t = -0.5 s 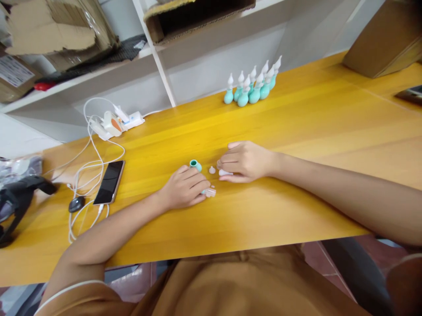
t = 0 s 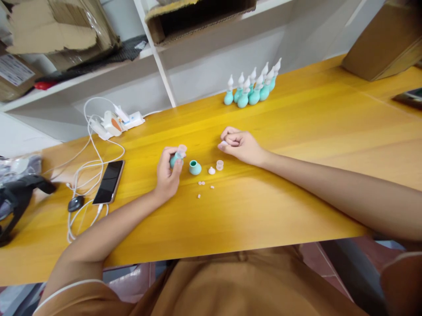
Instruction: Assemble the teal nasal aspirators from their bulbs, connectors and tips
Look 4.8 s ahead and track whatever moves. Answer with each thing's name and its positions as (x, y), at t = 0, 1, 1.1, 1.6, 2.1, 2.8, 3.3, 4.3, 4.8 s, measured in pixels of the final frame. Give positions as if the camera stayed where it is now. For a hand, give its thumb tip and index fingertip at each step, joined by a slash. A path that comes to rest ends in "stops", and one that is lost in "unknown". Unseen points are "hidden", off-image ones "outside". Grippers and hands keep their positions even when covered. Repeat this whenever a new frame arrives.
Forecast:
teal aspirator bulb: (175, 160) (182, 163) (183, 165) (188, 155) (192, 155) stops
clear plastic connector: (181, 151) (193, 155) (194, 158) (194, 148) (203, 151) (204, 155) (204, 155) (204, 155) hidden
white aspirator tip: (224, 144) hidden hidden hidden hidden (214, 153) (214, 153) hidden hidden
teal bulb with clear connector: (243, 98) (243, 98) (243, 98) (243, 98) (243, 98) (243, 98) (243, 98) (176, 166) (183, 172)
white aspirator tip: (247, 82) (247, 82) (247, 82) (247, 82) (247, 82) (247, 82) (231, 95) (179, 138) (199, 166)
left hand: (180, 159)/(181, 153) (193, 162)/(190, 154) (194, 165)/(191, 157) (185, 156)/(178, 148) (189, 154)/(185, 146) (190, 157)/(189, 148) (186, 154)/(189, 147) (184, 150)/(179, 135) (194, 173)/(188, 172)
right hand: (217, 147)/(240, 146) (197, 154)/(211, 153) (187, 165)/(202, 160) (180, 135)/(203, 151) (200, 155)/(203, 151) (205, 137)/(205, 133) (251, 99)/(244, 82) (182, 142)/(177, 139) (195, 178)/(196, 169)

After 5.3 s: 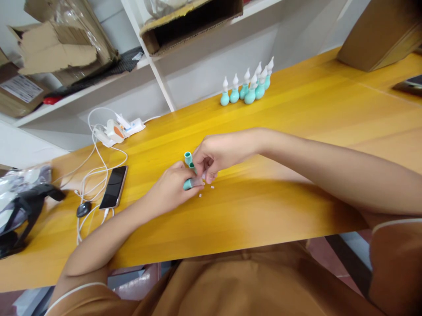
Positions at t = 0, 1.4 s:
teal bulb with clear connector: (191, 183) (181, 173)
left hand: (202, 186)/(197, 187) (196, 175)/(191, 173)
right hand: (208, 183)/(203, 182) (203, 180)/(200, 167)

